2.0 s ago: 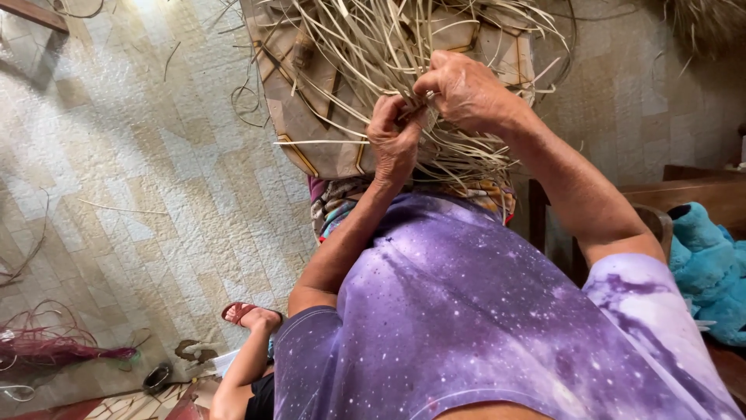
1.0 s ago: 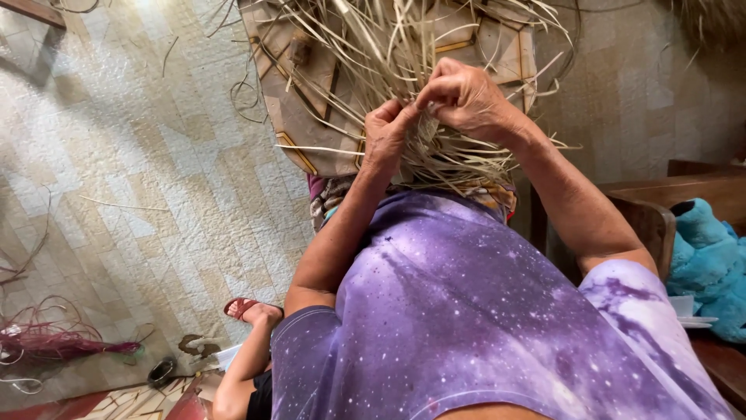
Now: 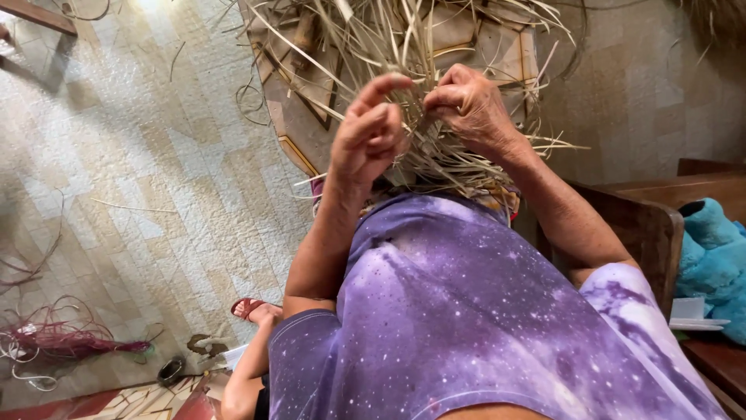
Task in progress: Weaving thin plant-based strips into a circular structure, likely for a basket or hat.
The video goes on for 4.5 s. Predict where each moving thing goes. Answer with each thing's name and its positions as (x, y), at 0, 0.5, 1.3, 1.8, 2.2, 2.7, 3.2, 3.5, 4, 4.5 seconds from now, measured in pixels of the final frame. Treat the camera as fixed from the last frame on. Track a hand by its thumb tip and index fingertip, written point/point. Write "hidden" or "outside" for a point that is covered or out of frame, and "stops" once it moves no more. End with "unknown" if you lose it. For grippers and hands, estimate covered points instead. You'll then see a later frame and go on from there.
partly woven straw piece with loose strips: (420, 117) (427, 112) (411, 115) (407, 120) (405, 126) (403, 127) (405, 128) (403, 126) (410, 123) (412, 127)
left hand: (387, 110)/(400, 76) (234, 101)/(166, 104) (395, 106)/(393, 103) (390, 119)/(380, 125) (392, 132)/(388, 125) (390, 138)/(390, 130) (392, 139)/(394, 136) (391, 138)/(396, 130) (397, 138)/(398, 133) (400, 136)/(402, 131)
right hand: (426, 112)/(426, 112) (456, 92)/(455, 77) (428, 121)/(433, 86) (422, 128)/(428, 91) (421, 132)/(429, 92) (420, 131)/(429, 92) (423, 128)/(427, 96) (421, 128)/(427, 89) (428, 118)/(435, 95) (425, 117)/(428, 105)

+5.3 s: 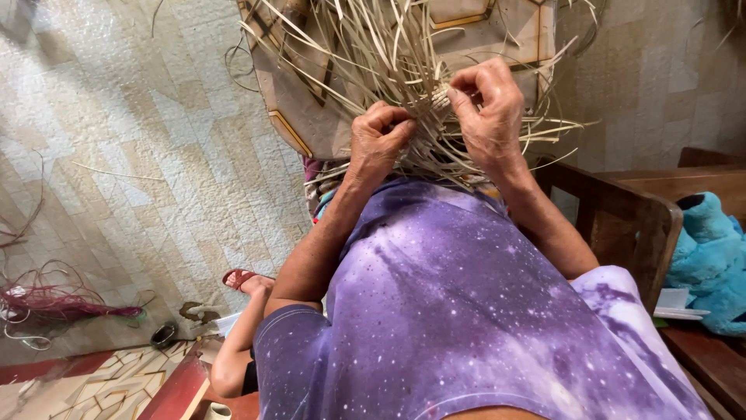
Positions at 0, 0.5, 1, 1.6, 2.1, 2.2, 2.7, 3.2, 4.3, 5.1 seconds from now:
partly woven straw piece with loose strips: (430, 114) (414, 109) (427, 113) (431, 113) (432, 120) (430, 120) (425, 116) (431, 119) stops
left hand: (412, 126)/(414, 123) (411, 121)/(413, 115) (415, 117)/(415, 119) (423, 124)/(420, 126) (424, 127)/(422, 127) (421, 130)/(419, 130) (423, 125)/(426, 121) (424, 122)/(423, 129) (424, 129)/(417, 135) (427, 126)/(418, 138)
right hand: (449, 89)/(450, 93) (417, 122)/(422, 127) (433, 151)/(439, 148) (440, 144)/(437, 138) (445, 119)/(432, 103) (444, 122)/(435, 105) (430, 128)/(434, 126) (424, 136)/(431, 136) (443, 120)/(438, 104) (435, 157)/(444, 156)

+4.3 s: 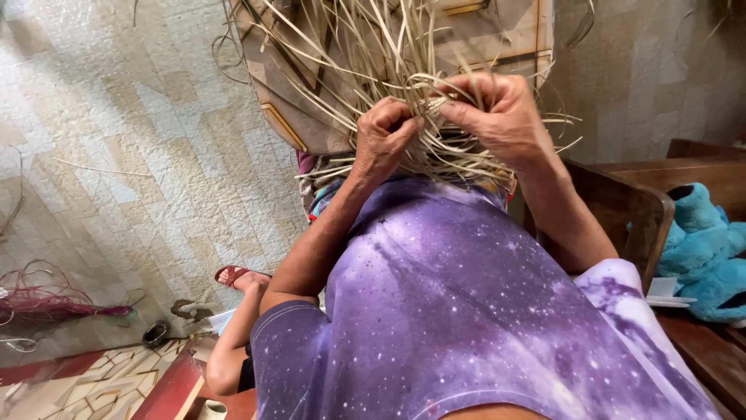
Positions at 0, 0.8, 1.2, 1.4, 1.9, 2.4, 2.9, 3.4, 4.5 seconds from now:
partly woven straw piece with loose strips: (429, 114) (429, 115) (432, 117) (432, 115) (426, 114) (426, 120) (423, 114) (426, 99) (409, 113)
left hand: (422, 120)/(414, 126) (425, 117)/(414, 130) (426, 116)/(416, 132) (425, 117)/(415, 131) (428, 123)/(411, 138) (426, 126)/(427, 120) (417, 122)/(419, 124) (426, 93)/(408, 107) (344, 8)/(346, 16)
right hand: (441, 111)/(437, 94) (433, 150)/(443, 149) (443, 138)/(446, 140) (440, 142)/(441, 136) (440, 122)/(435, 109) (431, 114)/(429, 111) (433, 130)/(440, 130) (529, 115)/(534, 105) (415, 154)/(420, 157)

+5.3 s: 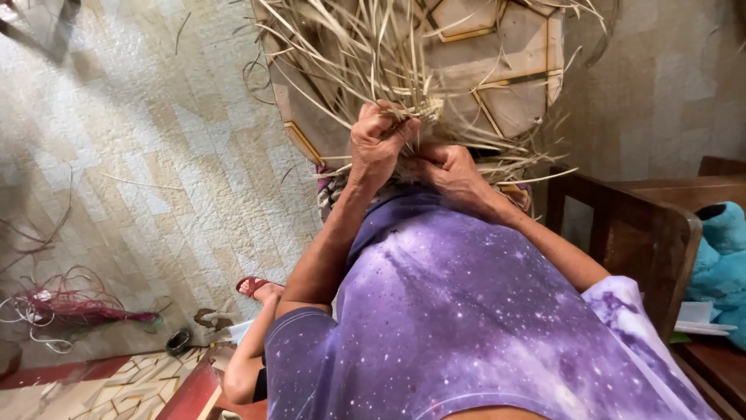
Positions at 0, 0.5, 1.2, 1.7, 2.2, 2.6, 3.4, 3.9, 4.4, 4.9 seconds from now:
partly woven straw piece with loose strips: (420, 119) (426, 113) (416, 117) (413, 121) (400, 115) (406, 116) stops
left hand: (420, 123)/(408, 132) (427, 120)/(417, 113) (421, 116)/(414, 113) (415, 111)/(411, 107) (380, 100)/(387, 106) (399, 108)/(395, 93) (395, 125)/(387, 124) (391, 134)/(388, 125) (391, 134)/(392, 133) (396, 131)/(395, 124)
right hand: (410, 164)/(417, 173) (436, 129)/(437, 124) (422, 100)/(415, 101) (417, 107)/(413, 103) (416, 110)/(409, 108) (417, 109)/(406, 103) (420, 128)/(425, 91) (419, 130)/(442, 71) (418, 130)/(436, 80) (435, 106)/(434, 90)

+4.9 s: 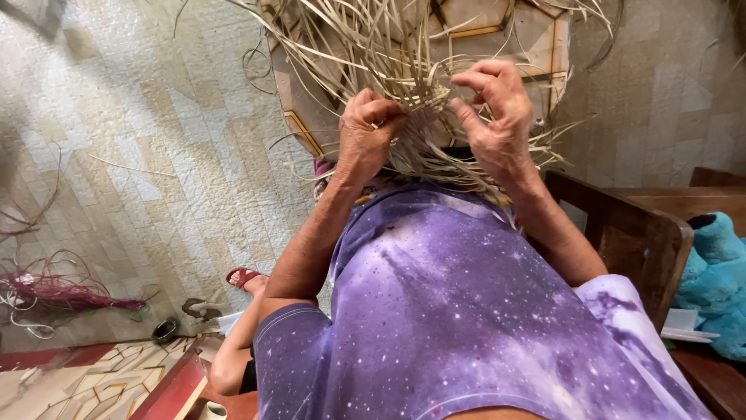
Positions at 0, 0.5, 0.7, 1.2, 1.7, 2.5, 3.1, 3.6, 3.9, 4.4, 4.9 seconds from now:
left hand: (409, 121)/(408, 114) (409, 121)/(410, 116) (409, 119)/(411, 117) (411, 120)/(411, 123) (414, 120)/(414, 114) (416, 122)/(417, 115) (413, 121)/(414, 120) (424, 122)/(422, 122) (427, 125)/(424, 125) stops
right hand: (453, 98)/(454, 81) (426, 111)/(420, 106) (420, 106)/(414, 101) (412, 108)/(409, 107) (417, 128)/(422, 133) (408, 138)/(418, 140) (444, 119)/(444, 107) (437, 142)/(441, 143) (444, 131)/(444, 135) (433, 142)/(437, 141) (447, 131)/(434, 120)

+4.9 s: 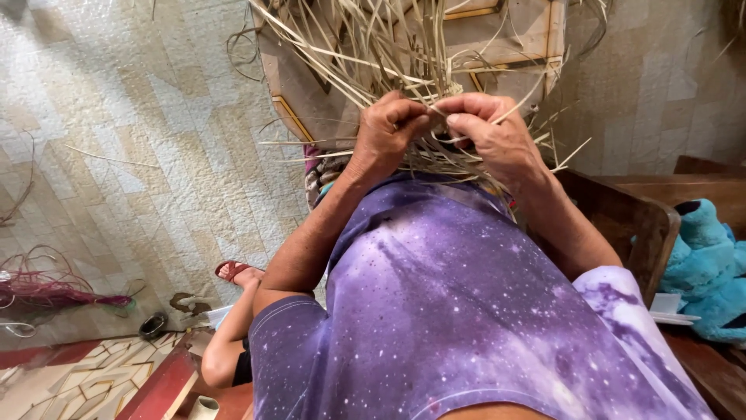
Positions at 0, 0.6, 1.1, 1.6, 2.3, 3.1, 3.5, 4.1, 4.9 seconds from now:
right hand: (447, 123)/(433, 111) (433, 111)/(433, 108) (439, 145)/(445, 141) (442, 130)/(454, 124) (441, 138)/(445, 135) (447, 108)/(439, 106) (433, 139)/(441, 131) (445, 143)/(449, 142) (450, 114)/(445, 110)

